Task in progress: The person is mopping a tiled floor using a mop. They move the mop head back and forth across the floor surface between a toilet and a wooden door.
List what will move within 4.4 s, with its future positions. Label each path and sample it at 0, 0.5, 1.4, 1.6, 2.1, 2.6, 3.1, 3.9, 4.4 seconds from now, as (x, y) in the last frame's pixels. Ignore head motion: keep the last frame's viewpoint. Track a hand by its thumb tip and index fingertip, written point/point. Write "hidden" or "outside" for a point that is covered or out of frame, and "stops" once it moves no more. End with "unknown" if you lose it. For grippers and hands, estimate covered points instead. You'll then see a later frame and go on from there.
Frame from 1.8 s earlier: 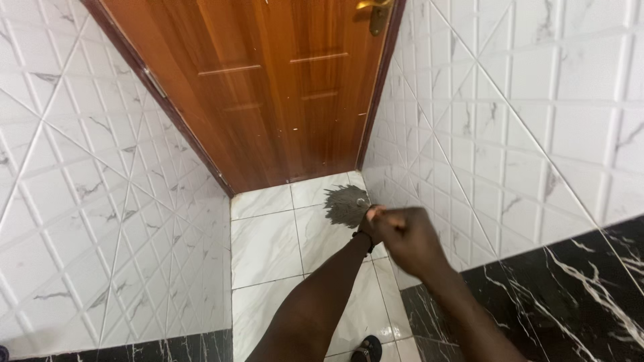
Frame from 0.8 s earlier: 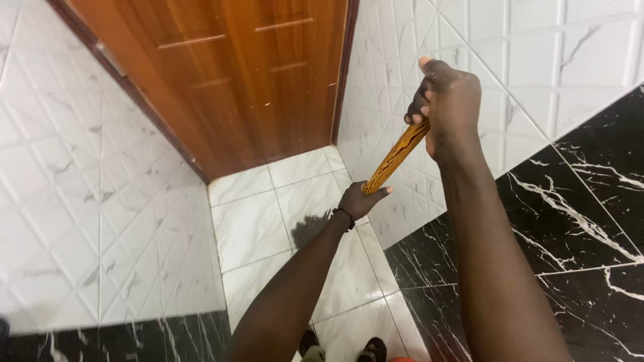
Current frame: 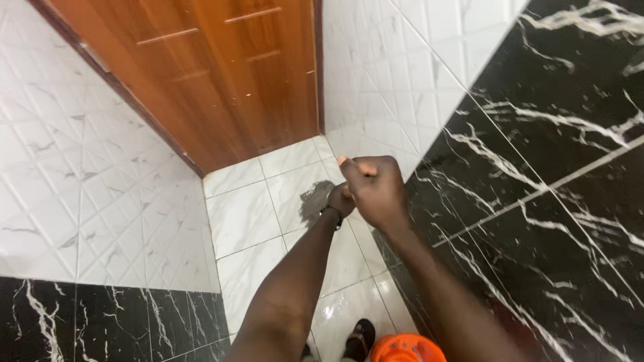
wooden-handled string mop: (345, 191) (397, 236) (243, 307) (221, 312) (202, 328) (203, 324) (210, 322) (204, 319) (226, 321)
left hand: (364, 193)/(362, 188) (415, 238)/(402, 231) (278, 287)/(272, 286) (257, 288)/(250, 290) (247, 297)/(239, 294) (251, 291)/(244, 295) (256, 293)/(251, 294) (265, 299)/(252, 291) (276, 293)/(269, 290)
right hand: (343, 162)/(354, 192) (480, 144)/(480, 180) (207, 258)/(221, 286) (183, 296)/(190, 315) (131, 354)/outside (140, 254)/(165, 279) (131, 313)/(159, 346) (121, 266)/(140, 299) (144, 279)/(159, 317)

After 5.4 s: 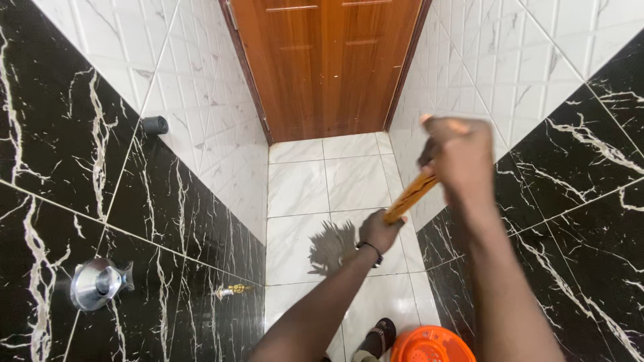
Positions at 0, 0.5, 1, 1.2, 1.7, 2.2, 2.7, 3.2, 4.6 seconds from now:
wooden-handled string mop: (392, 215) (381, 236) (341, 214) (325, 203) (388, 197) (474, 201) (481, 219) (390, 225) (441, 221)
left hand: (406, 220)/(392, 222) (388, 231)/(380, 235) (358, 211)/(351, 212) (344, 196)/(348, 198) (412, 204)/(414, 209) (486, 215)/(466, 210) (487, 232)/(472, 226) (405, 235)/(392, 230) (453, 228)/(440, 223)
right hand: (427, 121)/(423, 145) (395, 145)/(403, 171) (343, 196)/(357, 216) (339, 209)/(356, 227) (423, 188)/(419, 205) (542, 143)/(538, 178) (621, 125)/(611, 155) (476, 128)/(478, 145) (447, 164)/(453, 196)

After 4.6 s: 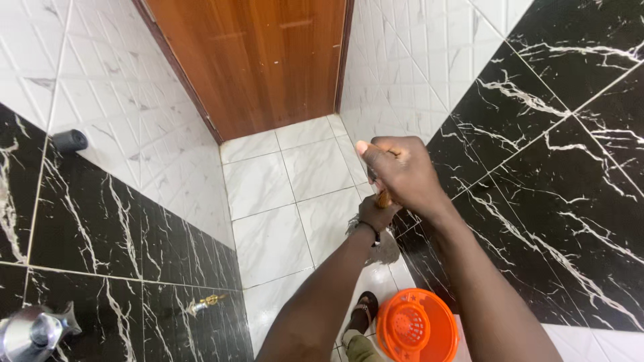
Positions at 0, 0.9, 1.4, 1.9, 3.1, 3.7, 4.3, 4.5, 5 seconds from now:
wooden-handled string mop: (383, 200) (253, 224) (282, 224) (362, 185) (262, 112) (275, 90) (338, 50) (335, 48) (289, 48)
left hand: (403, 204)/(392, 202) (279, 221)/(270, 220) (315, 222)/(303, 217) (381, 186)/(378, 180) (282, 133)/(279, 130) (297, 114)/(289, 116) (352, 77)/(349, 74) (352, 72)/(346, 74) (307, 76)/(304, 72)
right hand: (361, 145)/(374, 175) (233, 205)/(253, 227) (257, 197)/(279, 224) (352, 145)/(370, 170) (249, 61)/(266, 72) (283, 8)/(299, 28) outside outside/(341, 9) outside/(289, 7)

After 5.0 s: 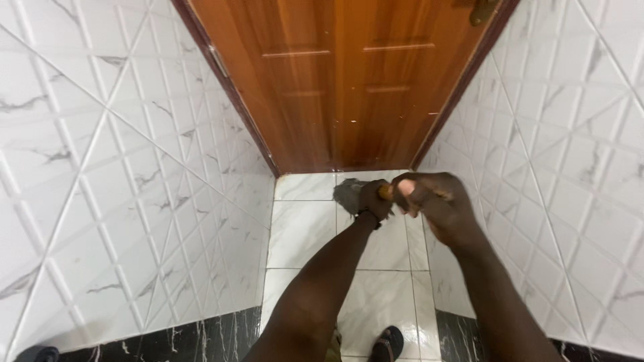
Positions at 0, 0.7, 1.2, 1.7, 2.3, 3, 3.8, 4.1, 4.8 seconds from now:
wooden-handled string mop: (384, 191) (325, 193) (321, 212) (318, 263) (311, 241) (315, 191) (311, 232) (311, 265) (304, 249)
left hand: (393, 194)/(391, 187) (338, 193)/(331, 188) (341, 208)/(330, 204) (336, 252)/(323, 251) (322, 236)/(319, 232) (333, 188)/(330, 185) (334, 226)/(320, 222) (330, 261)/(315, 258) (312, 242)/(311, 237)
right hand: (407, 184)/(411, 211) (352, 178)/(351, 202) (354, 171)/(364, 199) (369, 177)/(372, 204) (341, 168)/(348, 178) (343, 187)/(347, 204) (349, 157)/(361, 181) (345, 175)/(353, 192) (320, 163)/(323, 167)

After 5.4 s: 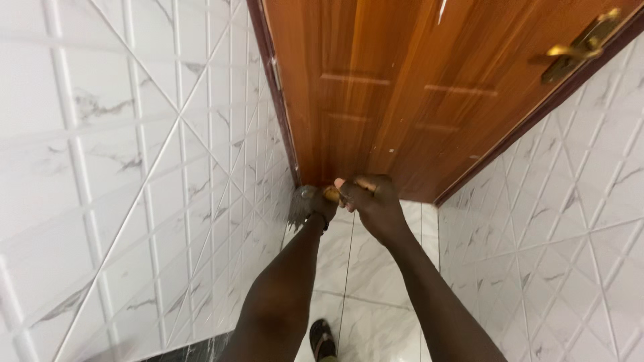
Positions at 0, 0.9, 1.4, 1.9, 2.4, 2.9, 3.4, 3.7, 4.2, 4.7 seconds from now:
wooden-handled string mop: (331, 194) (338, 198) (345, 247) (355, 257) (375, 276) (436, 275) (465, 273) (463, 288) (426, 298) (375, 311)
left hand: (342, 192)/(339, 184) (349, 192)/(346, 190) (363, 241)/(348, 235) (382, 251)/(374, 237) (398, 275)/(386, 257) (448, 276)/(438, 267) (465, 280)/(454, 265) (465, 292)/(450, 283) (426, 285)/(414, 286) (393, 303)/(380, 299)
right hand: (342, 181)/(346, 199) (364, 164)/(364, 187) (397, 178)/(394, 202) (393, 210)/(390, 233) (446, 246)/(452, 279) (551, 287)/(547, 325) (570, 290)/(549, 327) (613, 274)/(605, 315) (539, 269)/(538, 306) (410, 295)/(415, 305)

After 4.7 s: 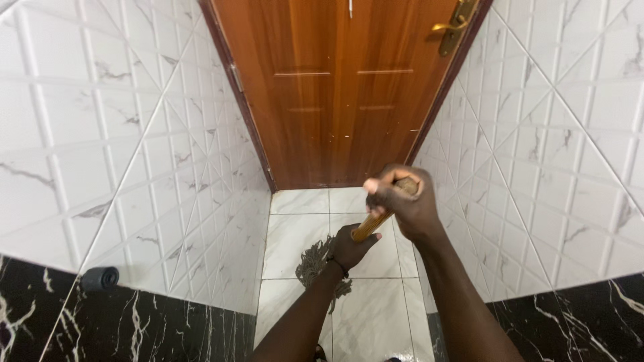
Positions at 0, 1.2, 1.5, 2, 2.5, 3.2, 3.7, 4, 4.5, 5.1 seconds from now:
wooden-handled string mop: (360, 233) (384, 216) (416, 210) (378, 199) (322, 218) (388, 215) (379, 254) (339, 225) (327, 228) (374, 216)
left hand: (380, 236)/(371, 237) (395, 218)/(386, 222) (431, 214)/(426, 215) (393, 210)/(392, 207) (333, 221)/(326, 223) (402, 218)/(393, 222) (384, 214)/(380, 200) (353, 230)/(345, 229) (333, 227)/(326, 230) (404, 228)/(400, 228)
right hand: (368, 187)/(377, 199) (406, 153)/(412, 180) (426, 166)/(431, 189) (358, 189)/(374, 210) (338, 186)/(342, 198) (436, 172)/(435, 191) (356, 181)/(372, 203) (343, 182)/(351, 200) (360, 188)/(358, 205) (398, 209)/(409, 230)

